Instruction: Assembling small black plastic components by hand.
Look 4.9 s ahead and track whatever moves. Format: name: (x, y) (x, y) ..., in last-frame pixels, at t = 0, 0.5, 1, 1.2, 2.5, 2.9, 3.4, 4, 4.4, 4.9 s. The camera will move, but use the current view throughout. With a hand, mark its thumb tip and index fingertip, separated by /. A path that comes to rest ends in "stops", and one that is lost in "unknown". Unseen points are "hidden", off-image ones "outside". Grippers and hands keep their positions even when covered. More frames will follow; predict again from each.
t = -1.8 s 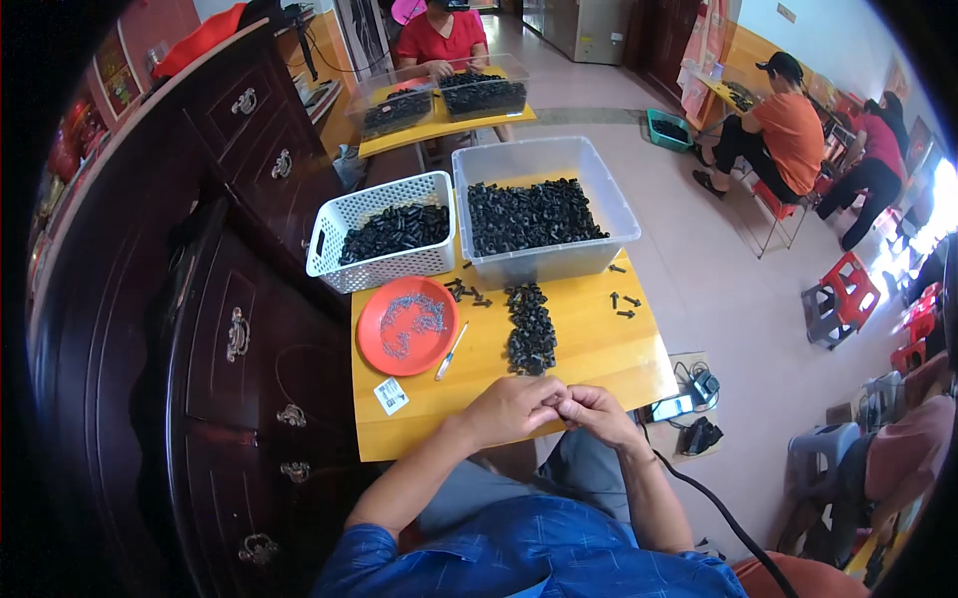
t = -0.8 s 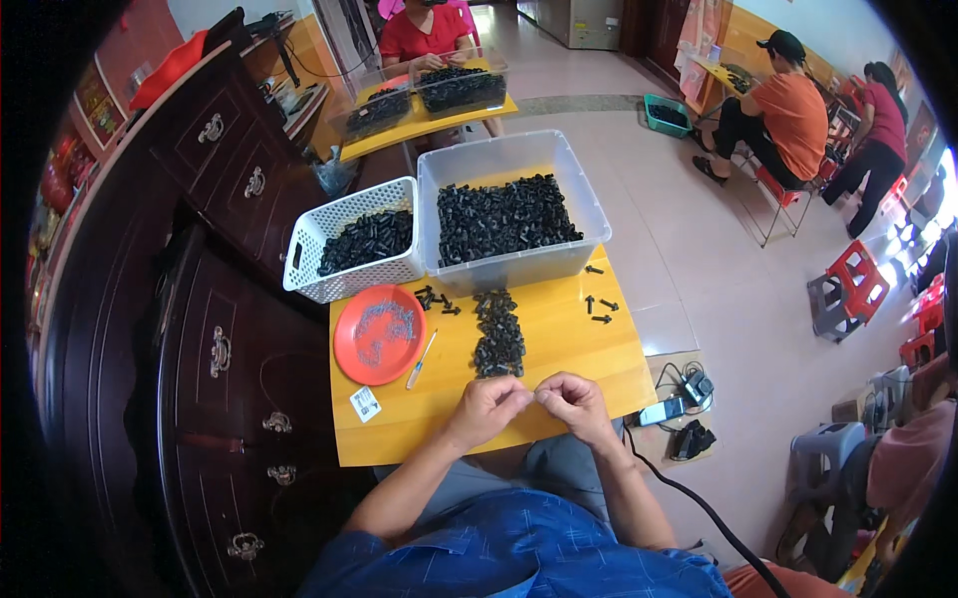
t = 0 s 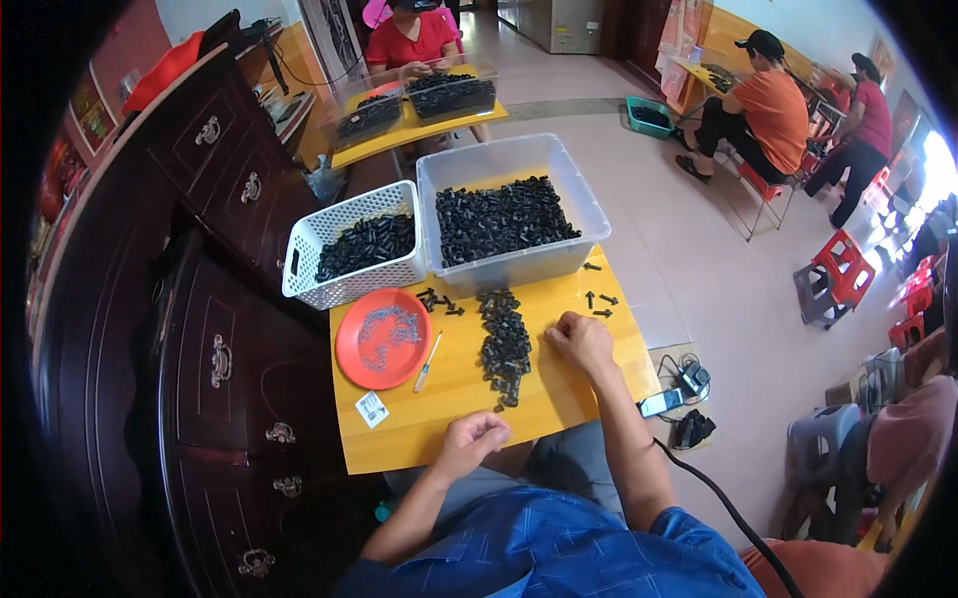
left hand: (506, 433)/(508, 434) (512, 387)/(515, 387) (520, 397)/(523, 396) (525, 402)/(525, 396) (488, 382)/(484, 373) (479, 379)/(479, 375) (522, 393)/(524, 387) stops
right hand: (554, 333)/(565, 333) (550, 391)/(546, 386) (539, 398)/(534, 393) (539, 400)/(533, 396) (561, 381)/(553, 375) (558, 382)/(551, 375) (541, 393)/(531, 389) stops

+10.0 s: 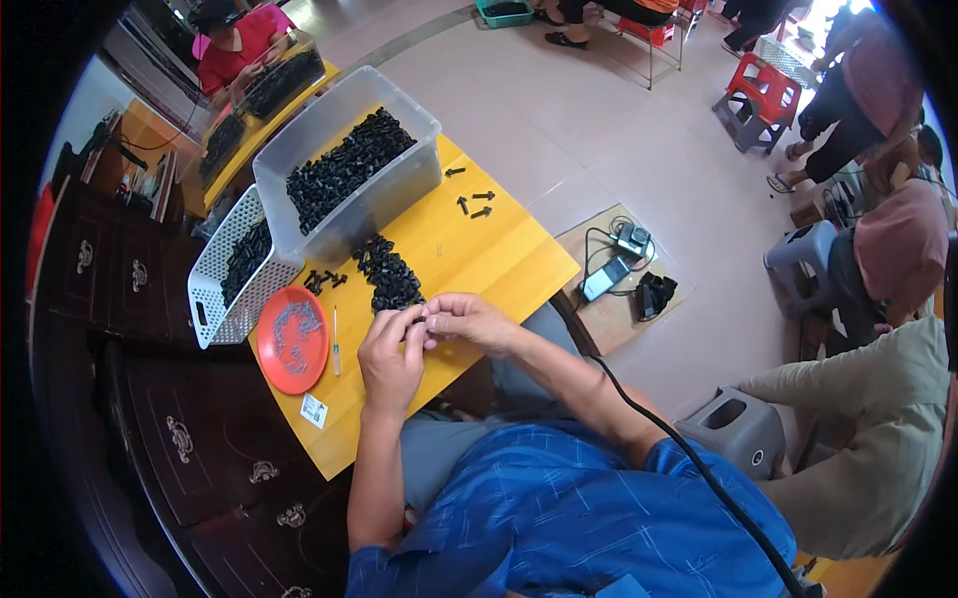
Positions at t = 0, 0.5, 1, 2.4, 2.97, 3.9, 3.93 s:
small black plastic component: (422, 315) (414, 322) (414, 326) (321, 342) hidden hidden hidden
left hand: (418, 324)/(418, 309) (418, 331)/(411, 303) (417, 333)/(414, 308) (325, 344)/(333, 331) (255, 306)/(255, 295) (307, 361)/(304, 353) (314, 362)/(311, 355)
right hand: (430, 319)/(422, 321) (422, 318)/(419, 324) (422, 317)/(418, 326) (438, 293)/(431, 302) (438, 298)/(433, 307) (439, 308)/(438, 303) (441, 298)/(441, 292)

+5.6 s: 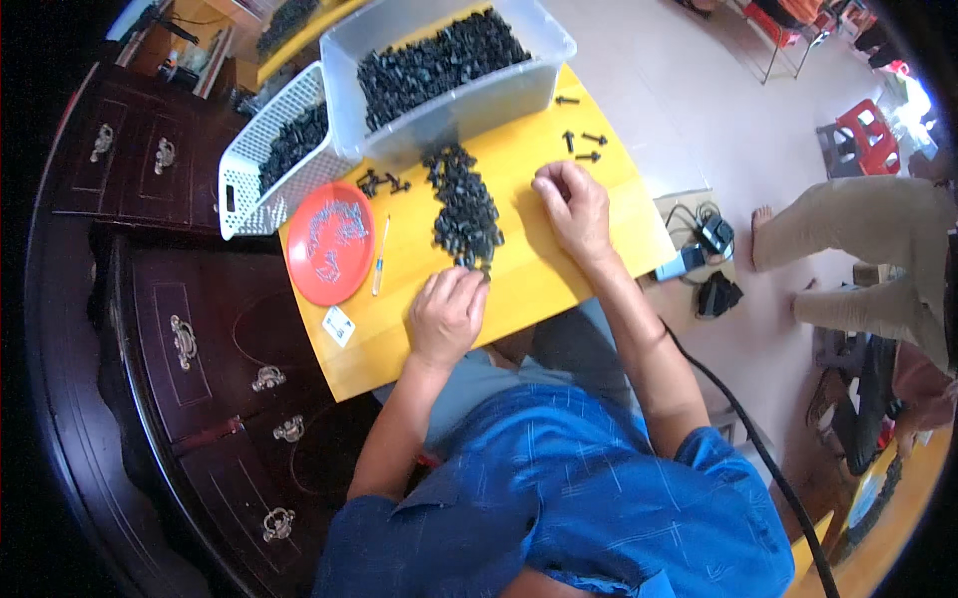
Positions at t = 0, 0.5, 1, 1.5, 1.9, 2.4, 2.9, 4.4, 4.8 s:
small black plastic component: hidden (446, 278) (456, 294) (446, 310) (472, 312) (477, 318) (466, 317) (480, 320) (484, 320)
left hand: (483, 287)/(480, 278) (447, 287)/(442, 283) (455, 302)/(455, 286) (450, 318)/(448, 304) (469, 316)/(467, 303) (474, 322)/(472, 310) (458, 312)/(460, 301) (477, 326)/(474, 317) (482, 326)/(481, 316)
right hand: (542, 184)/(547, 181) (548, 186)/(551, 182) (539, 199)/(541, 197) (496, 276)/(496, 267) (490, 312)/(487, 305) (491, 315)/(490, 309) (483, 326)/(483, 321) (497, 315)/(498, 310) (496, 322)/(498, 316)

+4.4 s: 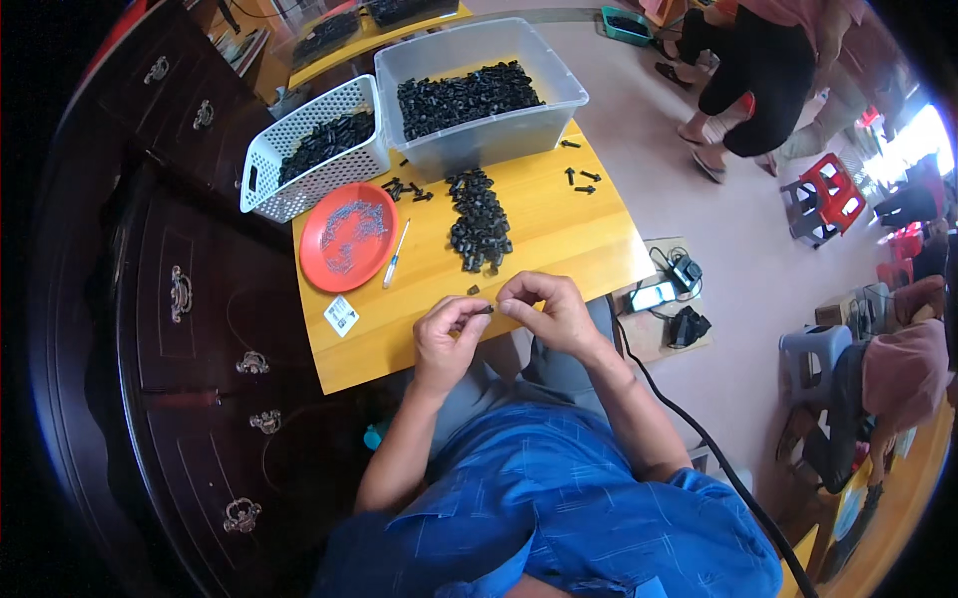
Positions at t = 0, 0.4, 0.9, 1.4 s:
left hand: (485, 317)/(484, 308) (490, 316)/(490, 306) (497, 322)/(495, 312) (476, 297)/(472, 279)
right hand: (507, 303)/(507, 300) (505, 311)/(506, 307) (500, 319)/(503, 311) (520, 289)/(523, 290)

